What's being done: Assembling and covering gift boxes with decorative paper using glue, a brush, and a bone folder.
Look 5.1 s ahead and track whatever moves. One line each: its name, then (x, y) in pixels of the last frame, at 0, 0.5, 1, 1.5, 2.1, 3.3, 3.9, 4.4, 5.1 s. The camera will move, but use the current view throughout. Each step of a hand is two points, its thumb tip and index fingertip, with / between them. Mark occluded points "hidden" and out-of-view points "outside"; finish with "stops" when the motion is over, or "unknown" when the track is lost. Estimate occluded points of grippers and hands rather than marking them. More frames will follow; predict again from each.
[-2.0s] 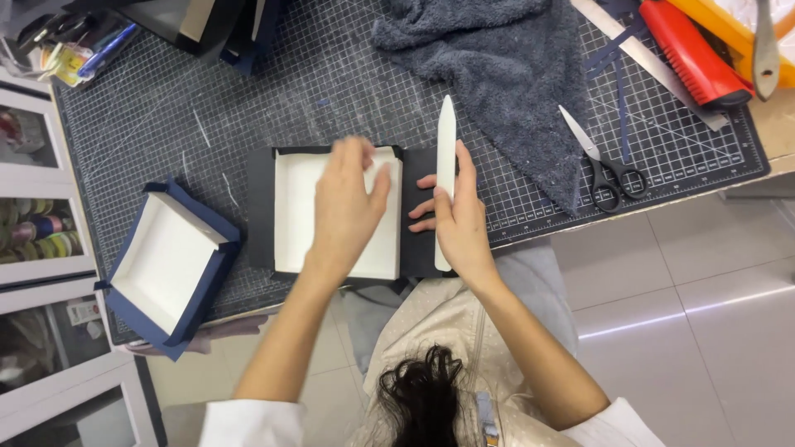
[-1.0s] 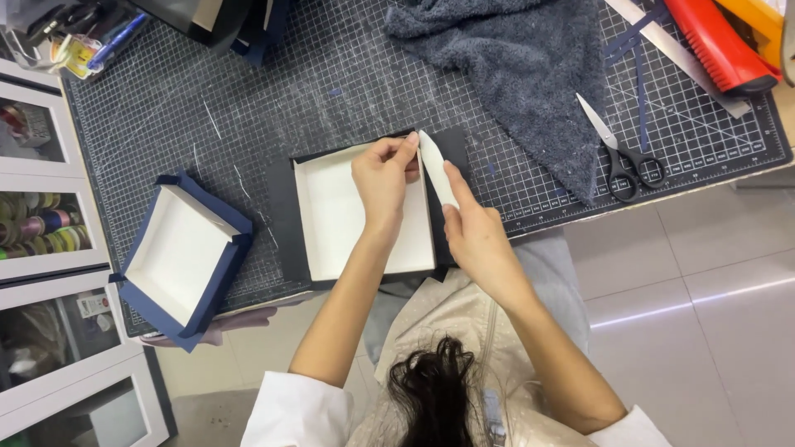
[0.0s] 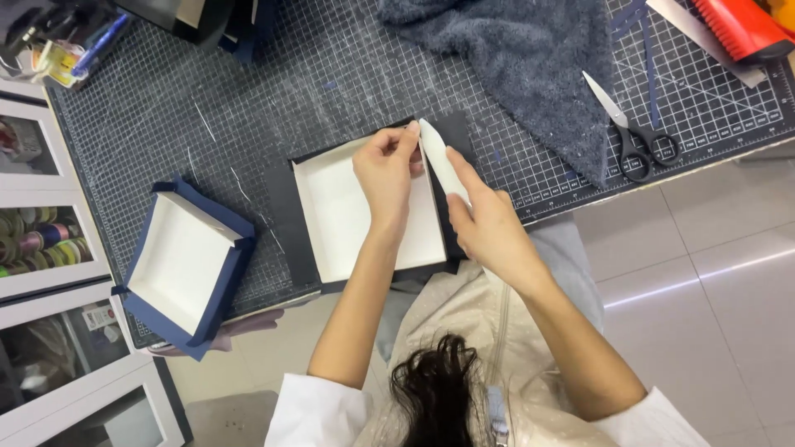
black paper-covered box with white interior: (369, 206) (368, 205) (362, 188) (359, 188) (367, 192) (371, 191) (367, 187) (373, 187) (397, 201)
white bone folder: (456, 192) (460, 194) (453, 164) (452, 169) (499, 277) (495, 273) (494, 261) (500, 222) (518, 108)
black-handled scissors: (626, 128) (626, 128) (626, 128) (626, 128) (626, 128) (626, 128) (626, 128) (626, 128) (608, 116)
left hand: (416, 122)/(418, 133) (413, 122)/(417, 132) (410, 126)/(414, 132) (438, 238)/(421, 253) (456, 224)/(445, 232) (458, 221)/(449, 233) (457, 224)/(453, 230) (463, 213)/(461, 219) (400, 102)/(418, 66)
right hand: (454, 198)/(448, 154) (455, 199)/(446, 156) (451, 173)/(444, 126) (449, 173)/(443, 128) (508, 292)/(488, 247) (518, 307)/(490, 243) (492, 276)/(472, 222) (510, 248)/(491, 194) (624, 156)/(625, 106)

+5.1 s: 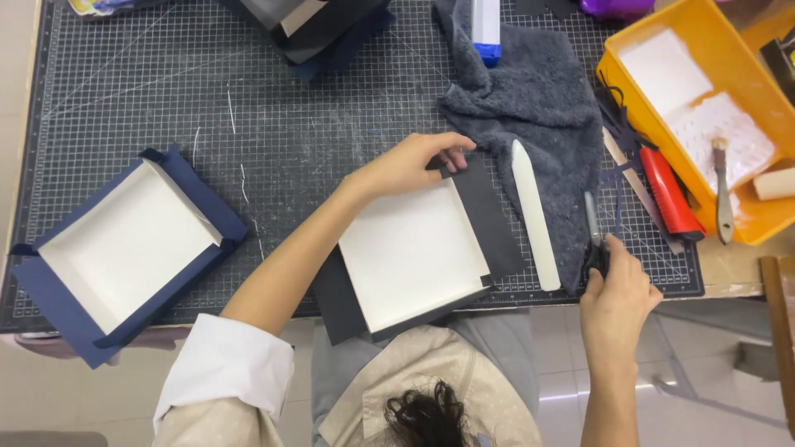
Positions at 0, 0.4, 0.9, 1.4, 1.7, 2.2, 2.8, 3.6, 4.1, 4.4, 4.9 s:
black paper-covered box with white interior: (412, 253) (419, 258) (421, 258) (420, 262) (417, 254) (416, 254) (415, 255) (422, 235) stops
black-handled scissors: (595, 241) (486, 212) (479, 207) (532, 228) (566, 288) (541, 314) (538, 305) (606, 225) (609, 232) stops
wooden glue brush: (722, 189) (722, 189) (722, 189) (722, 189) (722, 189) (722, 189) (722, 189) (722, 189) (722, 189) (722, 189) outside
left hand: (446, 172)/(474, 150) (450, 177)/(466, 143) (450, 176)/(463, 140) (459, 196)/(493, 171) (496, 278)/(503, 278) (510, 278)/(501, 271) (509, 277)/(503, 270) (464, 237)/(493, 204) (448, 240)/(456, 159) (453, 188)/(464, 128) (467, 99)/(479, 103)
right hand: (600, 275)/(611, 238) (487, 252)/(492, 215) (483, 238)/(482, 207) (519, 255)/(534, 222) (559, 318)/(569, 284) (548, 349)/(544, 311) (548, 337)/(541, 304) (599, 250)/(593, 229) (425, 305)/(427, 255) (624, 230)/(690, 204) outside/(788, 134)

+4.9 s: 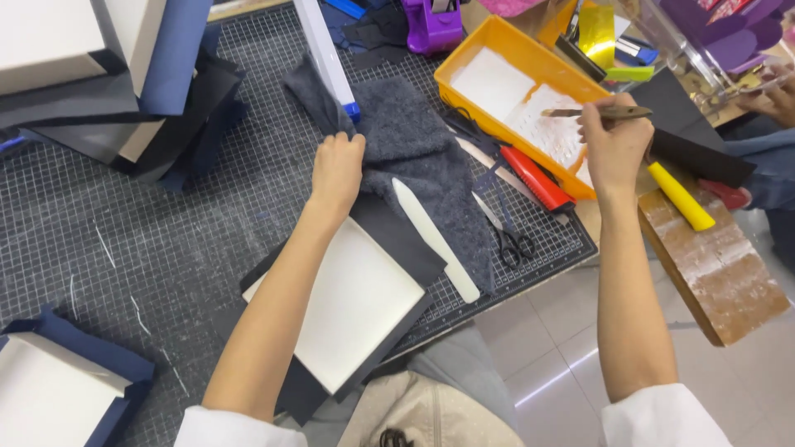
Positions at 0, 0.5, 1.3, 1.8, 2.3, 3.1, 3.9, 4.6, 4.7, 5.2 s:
black paper-covered box with white interior: (333, 298) (333, 298) (333, 298) (338, 292) (343, 275) (332, 281) stops
wooden glue brush: (599, 113) (586, 109) (595, 108) (613, 98) (557, 195) (451, 379) (493, 304) (429, 378) (448, 361) (419, 410)
dark gray towel: (400, 145) (401, 146) (426, 194) stops
left hand: (340, 155)/(352, 156) (338, 177)/(358, 169) (350, 401)/(326, 342) (338, 388)/(323, 336) (352, 366)/(316, 331) (337, 383)/(308, 331) (343, 381)/(314, 331) (342, 380)/(313, 331) stops
right hand: (590, 104)/(589, 113) (570, 104)/(568, 113) (586, 102)/(581, 113) (606, 90)/(598, 95) (535, 202)/(529, 195) (398, 354)/(398, 357) (452, 283)/(449, 292) (376, 370)/(379, 379) (389, 355)/(388, 364) (365, 386)/(364, 390)

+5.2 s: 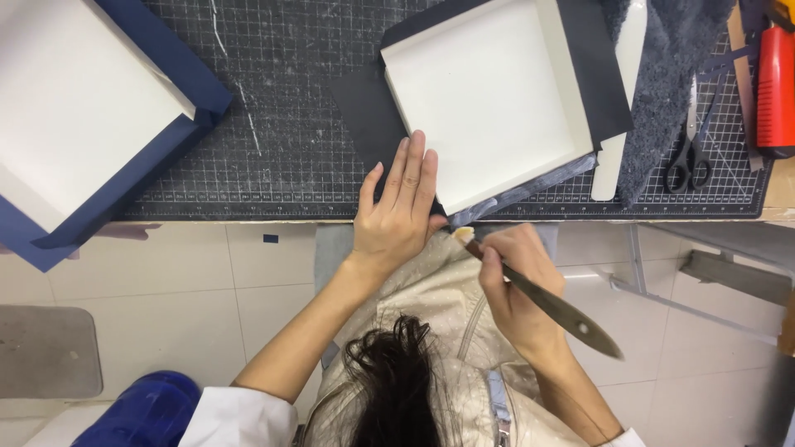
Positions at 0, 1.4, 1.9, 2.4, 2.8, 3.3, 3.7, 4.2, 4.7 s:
black paper-covered box with white interior: (487, 96) (487, 96) (489, 94) (493, 93) (494, 90) (497, 95) (504, 95) stops
wooden glue brush: (532, 289) (530, 279) (568, 249) (636, 245) (643, 222) (672, 244) (690, 227) (700, 224) (705, 217)
left hand: (451, 222)/(437, 149) (451, 221)/(435, 149) (452, 222)/(436, 149) (455, 221)/(438, 148) (456, 222)/(439, 146) (456, 222)/(439, 150) (464, 222)/(440, 147) (471, 219)/(438, 150) (472, 216)/(438, 151)
right hand: (487, 241)/(478, 244) (488, 239)/(479, 240) (512, 217)/(504, 221) (572, 199)/(556, 204) (592, 188)/(573, 198) (631, 193)/(606, 199) (665, 179)/(641, 179) (676, 184)/(646, 183) (679, 180)/(644, 187)

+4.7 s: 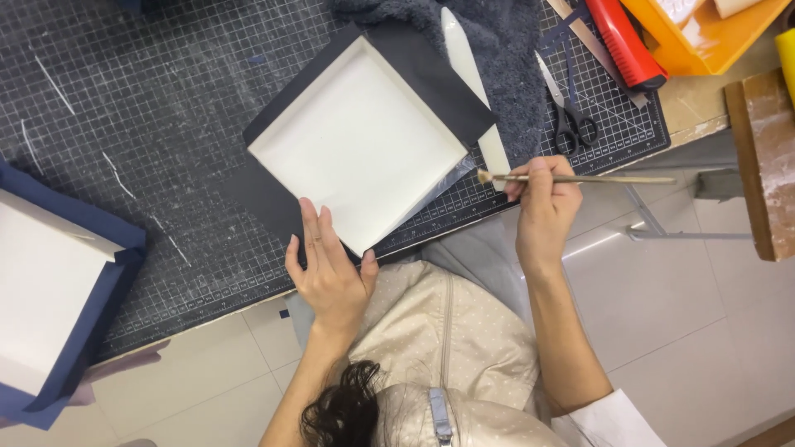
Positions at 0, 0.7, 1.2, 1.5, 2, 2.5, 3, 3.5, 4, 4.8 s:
black paper-covered box with white interior: (356, 147) (362, 144) (360, 146) (355, 147) (346, 148) (344, 149) (344, 150) (338, 156) (360, 146) (339, 158)
wooden glue brush: (574, 179) (570, 161) (554, 175) (539, 183) (470, 227) (448, 236) (397, 212) (568, 131) (511, 117) (668, 74)
left hand: (373, 253)/(325, 208) (375, 253)/(327, 209) (378, 256)/(326, 208) (374, 256)/(324, 210) (360, 262)/(321, 210) (346, 253)/(321, 208) (349, 249)/(318, 209) (297, 224)/(325, 177) (428, 128)/(481, 88) (434, 142)/(473, 90)
right hand: (538, 156)/(515, 171) (533, 146)/(514, 161) (510, 152)/(497, 167) (492, 163)/(480, 181) (420, 211)/(420, 225) (398, 237)/(399, 255) (343, 228)/(359, 244) (517, 125)/(524, 131) (477, 131)/(480, 125) (607, 60)/(624, 65)

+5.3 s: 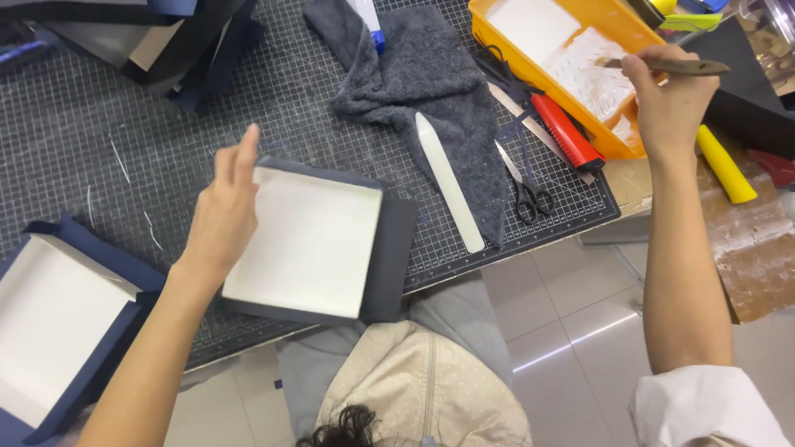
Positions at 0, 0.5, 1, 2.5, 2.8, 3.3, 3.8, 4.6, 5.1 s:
black paper-covered box with white interior: (304, 242) (296, 238) (296, 238) (309, 215) (311, 211) stops
wooden glue brush: (661, 65) (650, 58) (591, 159) (429, 259) (392, 299) (399, 304) (443, 238) (394, 311) (379, 328)
dark gray towel: (416, 84) (416, 84) (429, 88) (378, 125) stops
left hand: (246, 189)/(252, 130) (362, 123)/(403, 79) (391, 122)/(395, 99) (326, 307)/(264, 276) (324, 307)/(299, 272) (321, 308)/(298, 270) (324, 305)/(300, 268) stops
right hand: (628, 57)/(631, 61) (614, 57)/(614, 70) (597, 149)/(582, 143) (401, 257)/(390, 236) (355, 294)/(355, 287) (361, 283)/(360, 288) (413, 224)/(410, 227) (359, 293)/(359, 298) (344, 311)/(347, 314)

